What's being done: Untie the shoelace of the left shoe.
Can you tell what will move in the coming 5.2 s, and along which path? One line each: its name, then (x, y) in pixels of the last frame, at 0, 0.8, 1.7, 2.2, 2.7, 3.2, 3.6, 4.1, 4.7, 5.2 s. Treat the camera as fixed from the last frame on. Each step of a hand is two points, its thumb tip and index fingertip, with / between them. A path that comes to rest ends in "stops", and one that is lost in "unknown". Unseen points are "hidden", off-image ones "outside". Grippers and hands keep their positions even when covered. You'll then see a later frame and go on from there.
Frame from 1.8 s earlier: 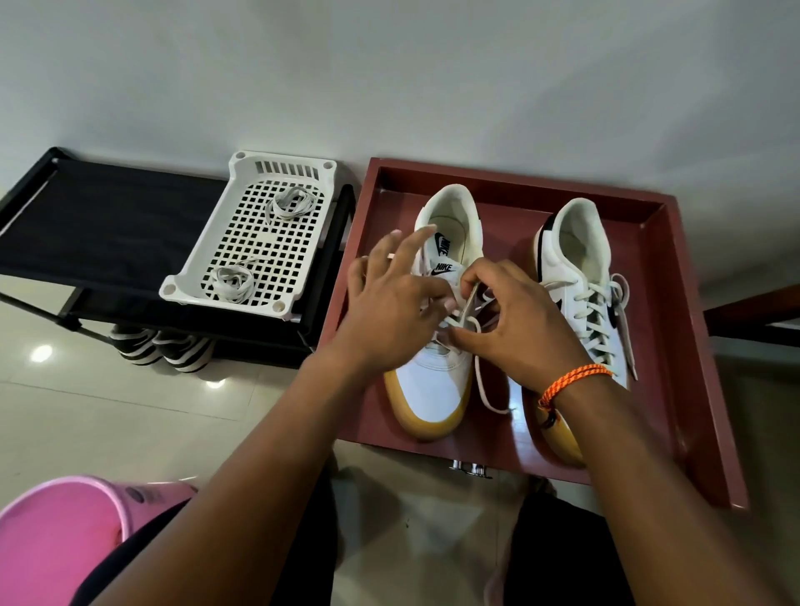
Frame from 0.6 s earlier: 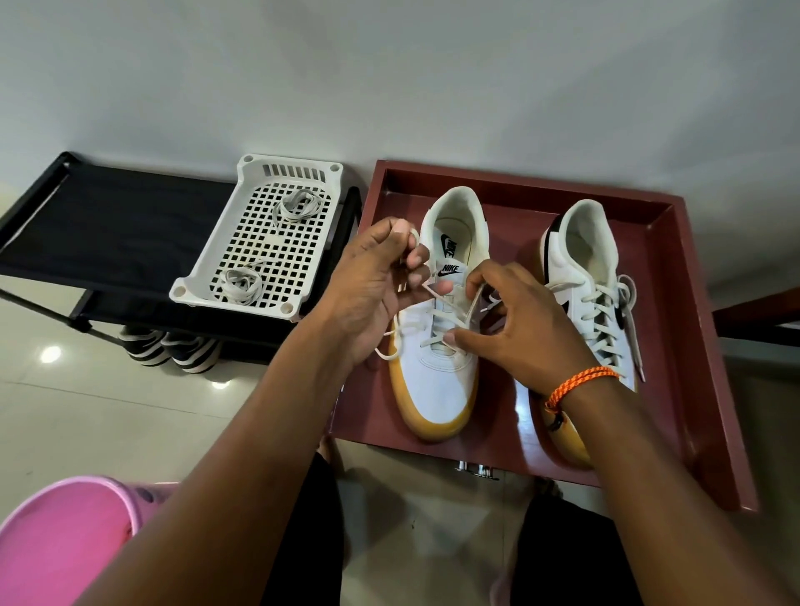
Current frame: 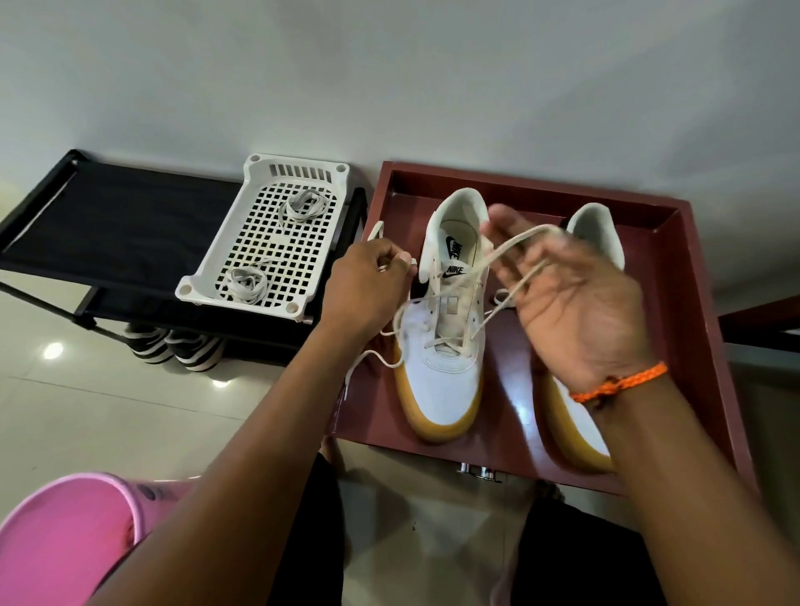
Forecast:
white shoelace: (481, 269) (484, 342) (430, 333) (468, 344) (431, 338) (470, 328) (448, 325) (427, 336) stops
left hand: (402, 251)/(412, 270) (403, 285)/(399, 300) (426, 287)/(415, 302) (423, 292)/(416, 305) (425, 294)/(417, 303) (422, 292)/(410, 302) (425, 292)/(413, 301) (423, 288)/(414, 298) (433, 290)/(414, 301) (427, 286)/(414, 294)
right hand: (537, 244)/(528, 260) (494, 316)/(504, 345) (437, 336)/(433, 337) (471, 301)/(486, 344) (443, 339)/(442, 349) (484, 299)/(483, 297) (457, 317)/(456, 329) (443, 335)/(440, 349) (441, 334)/(449, 351) (441, 337)/(442, 346)

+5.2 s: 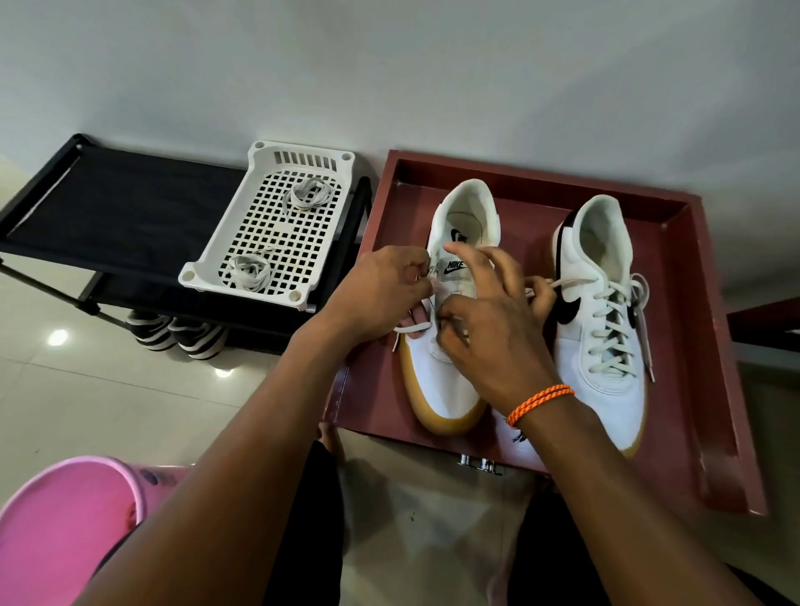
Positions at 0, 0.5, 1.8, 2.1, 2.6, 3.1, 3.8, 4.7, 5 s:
white shoelace: (430, 325) (430, 325) (460, 315) (434, 323) (476, 310) (505, 314) (436, 302) (494, 338) (482, 325)
left hand: (432, 276)/(418, 284) (433, 279)/(421, 284) (430, 277)/(421, 282) (432, 279)/(421, 282) (423, 282)/(419, 287) (480, 372)/(486, 326) (354, 206)/(361, 210) (475, 324)/(473, 329) (464, 324)/(470, 327)
right hand: (445, 327)/(445, 336) (446, 320)/(441, 323) (471, 302)/(472, 307) (447, 319)/(445, 329) (510, 269)/(501, 274) (549, 262)/(527, 263) (512, 254)/(510, 253) (487, 292)/(475, 267) (483, 309)/(478, 258)

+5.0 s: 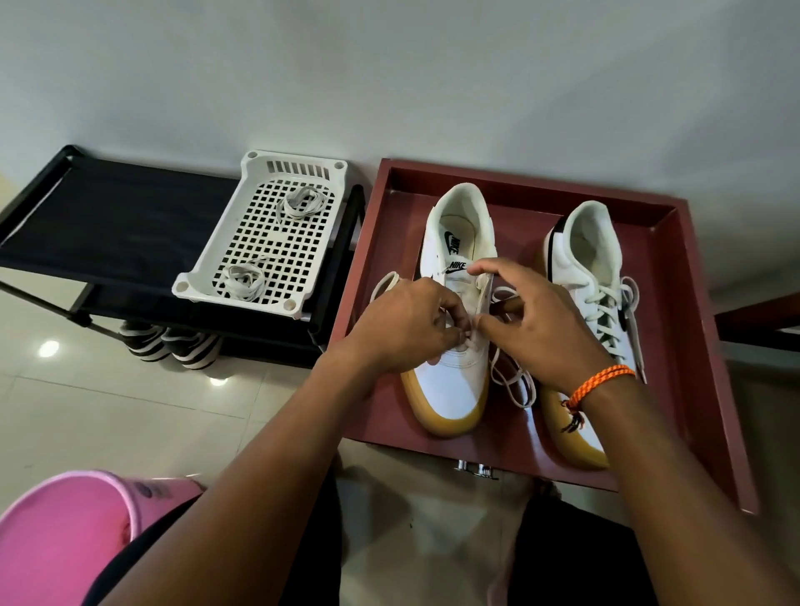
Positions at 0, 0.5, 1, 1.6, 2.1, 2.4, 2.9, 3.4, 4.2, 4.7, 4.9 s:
white shoelace: (475, 331) (470, 331) (460, 321) (469, 322) (430, 318) (461, 322) (461, 325) (467, 319) (454, 322) (458, 320) (444, 310)
left hand: (458, 331)/(463, 333) (452, 326)/(457, 330) (463, 303)/(437, 329) (468, 311)/(458, 309) (434, 261)/(433, 266) (458, 310)/(460, 315) (462, 317)/(459, 320) (467, 310)/(468, 307) (447, 306)/(451, 310) (460, 304)/(458, 311) (433, 265)/(437, 270)
right hand: (476, 315)/(470, 266) (451, 355)/(466, 269) (451, 350)/(472, 270) (461, 322)/(470, 259) (455, 333)/(472, 261) stops

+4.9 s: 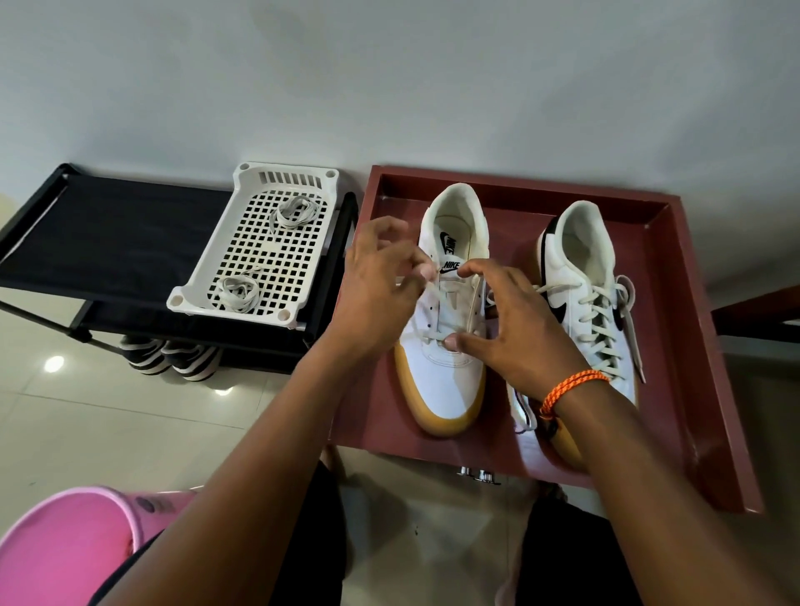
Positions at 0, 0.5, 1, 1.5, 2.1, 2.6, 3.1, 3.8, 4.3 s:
white shoelace: (438, 315) (447, 300) (435, 314) (453, 318) (456, 314) (458, 327) (458, 313) (454, 315) (428, 307)
left hand: (425, 270)/(429, 275) (427, 276)/(435, 283) (427, 269)/(432, 279) (445, 307)/(446, 313) (437, 295)/(444, 308) (454, 324)/(458, 317) (452, 284)/(445, 301) (458, 292)/(453, 306) (419, 237)/(426, 266)

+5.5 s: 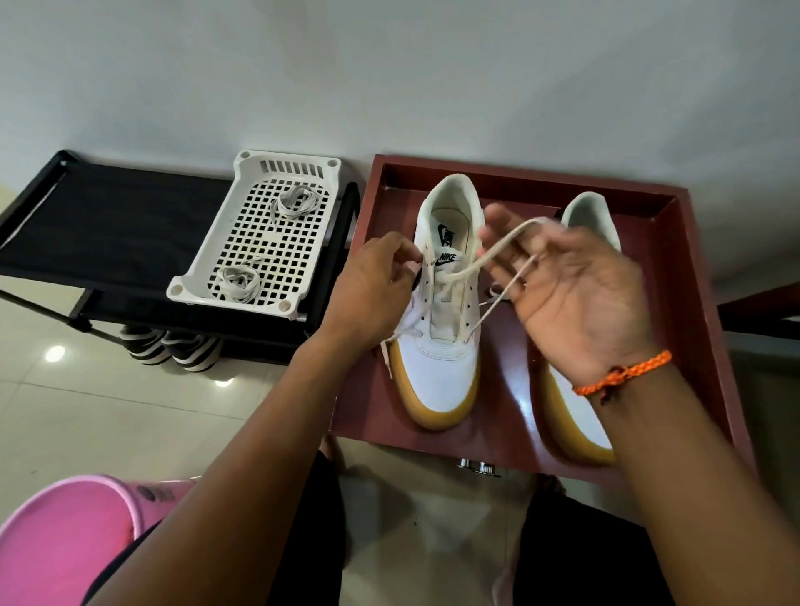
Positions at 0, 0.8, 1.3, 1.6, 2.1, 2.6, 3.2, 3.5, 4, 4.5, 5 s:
white shoelace: (478, 265) (485, 357) (426, 329) (436, 339) (452, 338) (425, 333) (424, 334) (463, 334) (426, 333) (434, 333) (463, 325)
left hand: (408, 260)/(418, 257) (435, 270)/(410, 302) (417, 287)/(400, 313) (420, 285)/(403, 309) (419, 284)/(405, 308) (419, 285)/(402, 311) stops
right hand: (539, 230)/(538, 249) (500, 276)/(506, 307) (424, 341)/(434, 339) (429, 368)/(453, 354) (448, 322)/(482, 336) (429, 330)/(431, 332) (424, 336)/(435, 338) (464, 323)/(476, 333) (443, 326)/(434, 325) (452, 317)/(435, 313) (491, 292)/(479, 292)

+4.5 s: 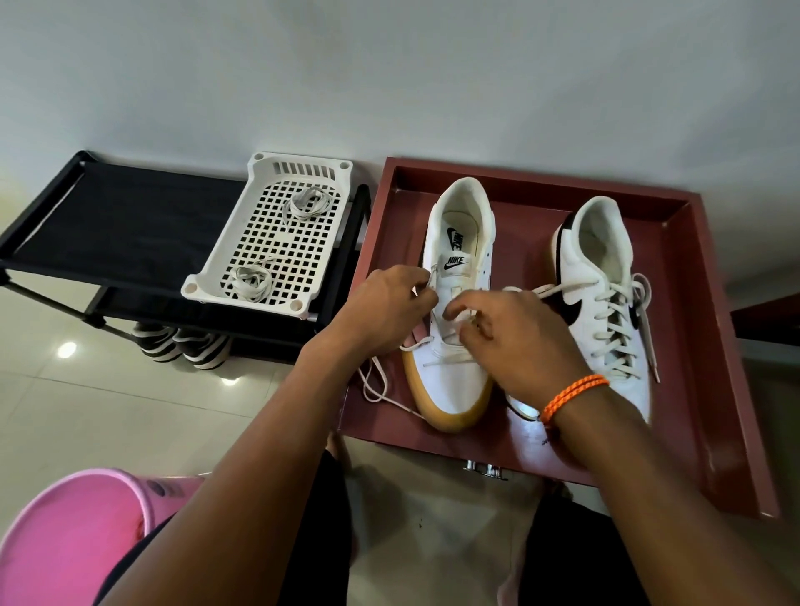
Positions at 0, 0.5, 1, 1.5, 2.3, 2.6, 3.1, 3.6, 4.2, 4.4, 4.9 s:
white shoelace: (445, 335) (474, 327) (470, 332) (469, 330) (468, 332) (452, 335) (450, 333) (456, 329) (456, 331) (456, 331) (448, 335)
right hand: (462, 320)/(446, 315) (502, 295)/(490, 295) (488, 296)/(479, 304) (477, 301)/(469, 309) (486, 304)/(465, 304) (459, 327)/(456, 336) (447, 331)/(442, 334) (459, 329)/(446, 326) (451, 329)/(442, 327) (465, 322)/(459, 326) (454, 327)/(449, 335)

